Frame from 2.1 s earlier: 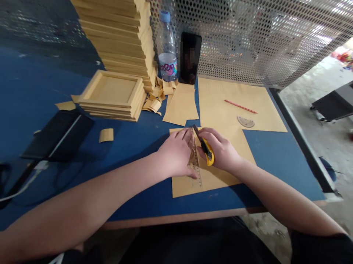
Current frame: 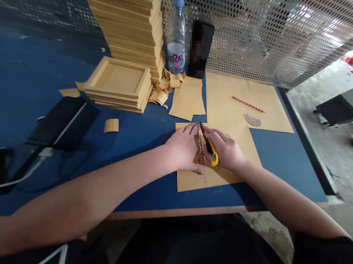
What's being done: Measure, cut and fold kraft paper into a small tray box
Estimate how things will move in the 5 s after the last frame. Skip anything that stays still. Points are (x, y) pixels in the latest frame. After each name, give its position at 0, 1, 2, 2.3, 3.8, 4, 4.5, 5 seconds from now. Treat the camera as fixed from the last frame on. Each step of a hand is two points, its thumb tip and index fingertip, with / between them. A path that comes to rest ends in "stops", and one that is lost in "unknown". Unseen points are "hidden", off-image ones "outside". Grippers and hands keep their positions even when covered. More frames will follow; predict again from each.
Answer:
yellow and black utility knife: (210, 148) (213, 160) (219, 186) (220, 198) (231, 237) (231, 238) (236, 176) (230, 172)
left hand: (203, 174)/(203, 128) (202, 173)/(200, 130) (201, 172)/(199, 128) (200, 171)/(199, 128) (200, 171)/(199, 128) (199, 172)/(199, 128) (198, 172)/(198, 129) (197, 176)/(196, 132)
right hand: (206, 147)/(202, 138) (207, 159)/(203, 148) (214, 180)/(211, 172) (215, 190)/(212, 180) (227, 230)/(221, 218) (228, 230)/(221, 218) (232, 189)/(225, 188) (230, 181)/(222, 180)

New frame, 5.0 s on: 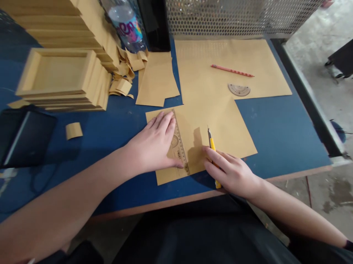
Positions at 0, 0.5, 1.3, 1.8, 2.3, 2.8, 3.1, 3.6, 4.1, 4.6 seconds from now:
yellow and black utility knife: (213, 154) (214, 153) (214, 154) (218, 180) (211, 201) (208, 200) (204, 200) (206, 213) (210, 221) (227, 181)
clear plastic ruler: (179, 144) (179, 144) (179, 145) (179, 146) (179, 146) (178, 145) (178, 145) (177, 146) (177, 146) (171, 149)
right hand: (214, 164)/(206, 164) (214, 163)/(207, 164) (213, 163)/(207, 163) (213, 183)/(211, 181) (206, 202)/(211, 207) (205, 200)/(211, 208) (201, 203)/(207, 211) (203, 213)/(211, 225) (201, 226)/(212, 234) (222, 189)/(224, 197)

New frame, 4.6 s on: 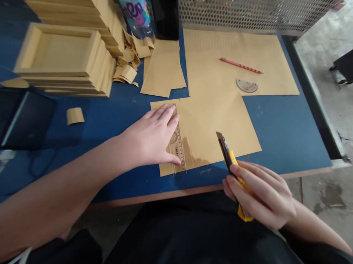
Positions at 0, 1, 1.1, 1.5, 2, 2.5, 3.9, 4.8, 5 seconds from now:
yellow and black utility knife: (234, 175) (273, 59) (267, 62) (258, 55) (264, 48) stops
clear plastic ruler: (176, 141) (175, 140) (142, 150) stops
squarish kraft paper sheet: (214, 130) (214, 130) (214, 130) (214, 130) (226, 129) (233, 128) stops
narrow kraft paper strip: (170, 166) (170, 166) (170, 166) (170, 166) (175, 144) (175, 146) (168, 70) (168, 66) (168, 66)
left hand: (178, 160)/(178, 114) (189, 170)/(198, 135) (188, 150)/(187, 115) (180, 126)/(171, 99) (186, 134)/(181, 109) (182, 136)/(177, 109) (161, 104)/(160, 90) (157, 95)/(156, 83) (161, 101)/(161, 93)
right hand: (226, 183)/(229, 190) (266, 73)/(269, 52) (267, 73)/(264, 58) (260, 66)/(256, 58) (211, 112)/(217, 97) (222, 108)/(223, 93) (167, 103)/(169, 84) (181, 92)/(180, 83) (214, 98)/(210, 91)

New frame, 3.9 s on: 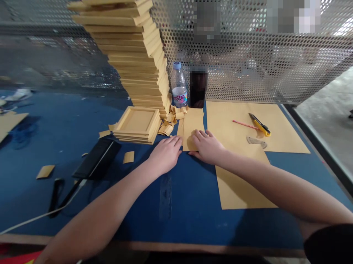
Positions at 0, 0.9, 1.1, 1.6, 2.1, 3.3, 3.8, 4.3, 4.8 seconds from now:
clear plastic ruler: (165, 194) (165, 194) (165, 194) (165, 194) (165, 194) hidden hidden (177, 120) (214, 131)
red pencil: (245, 125) (245, 125) (245, 125) (245, 125) (245, 125) (242, 126) (241, 123) (241, 164) (225, 183)
squarish kraft paper sheet: (244, 180) (244, 180) (244, 180) (235, 187) (214, 190) (208, 192) (208, 192) (214, 180) (201, 190)
left hand: (185, 152)/(185, 142) (184, 147)/(184, 138) (186, 152)/(186, 146) (195, 155)/(197, 155) (199, 167)/(199, 153) unknown
right hand: (189, 152)/(192, 138) (201, 146)/(200, 139) (226, 153)/(223, 146) (238, 191)/(230, 170) (219, 184)/(217, 163) (241, 132)/(244, 127) (244, 123)/(241, 126) (227, 179)/(228, 166) (214, 195)/(210, 180)

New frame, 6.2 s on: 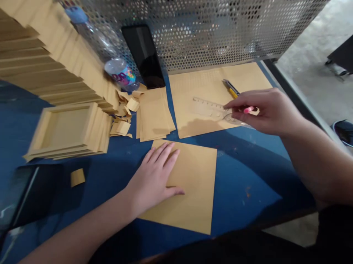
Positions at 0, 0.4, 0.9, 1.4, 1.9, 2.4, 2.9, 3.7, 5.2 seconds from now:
clear plastic ruler: (221, 113) (212, 132) (208, 159) (203, 156) (199, 155) (198, 156) (199, 157) (199, 160) (199, 161)
red pencil: (247, 110) (232, 127) (224, 159) (219, 149) (217, 150) (216, 151) (215, 151) (216, 154) (217, 154)
squarish kraft paper sheet: (181, 185) (165, 196) (163, 207) (159, 195) stops
left hand: (186, 189)/(179, 151) (163, 196)/(187, 171) (166, 227)/(191, 192) (173, 216)/(188, 186) (186, 181)/(188, 169) (185, 182)/(187, 168) (185, 184)/(187, 169) (183, 186)/(188, 173) (182, 185)/(188, 174)
right hand: (231, 113)/(224, 111) (224, 128)/(211, 125) (213, 163)/(205, 157) (211, 158)/(203, 153) (209, 156)/(201, 150) (208, 158)/(201, 150) (208, 158)/(201, 150) (209, 160)/(202, 154) (210, 160)/(203, 154)

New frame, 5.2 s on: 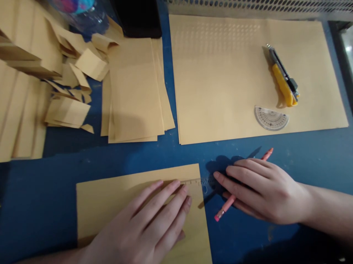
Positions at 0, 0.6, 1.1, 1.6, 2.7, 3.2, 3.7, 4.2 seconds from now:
clear plastic ruler: (210, 186) (210, 185) (210, 185) (210, 186) (223, 184) (266, 172) stops
red pencil: (243, 185) (243, 185) (243, 184) (243, 184) (273, 201) (252, 190) (245, 205) (242, 207)
left hand: (180, 226)/(190, 205) (179, 228)/(189, 206) (179, 227)/(189, 206) (182, 234)/(190, 205) (195, 244)/(197, 201) (196, 251)/(197, 204) (195, 246)/(196, 202) (193, 249)/(196, 202)
right hand: (229, 191)/(217, 176) (228, 190)/(217, 176) (229, 188)/(218, 175) (228, 189)/(218, 175) (266, 230)/(245, 189) (197, 183)/(198, 193) (194, 182)/(207, 198) (192, 186)/(193, 200)

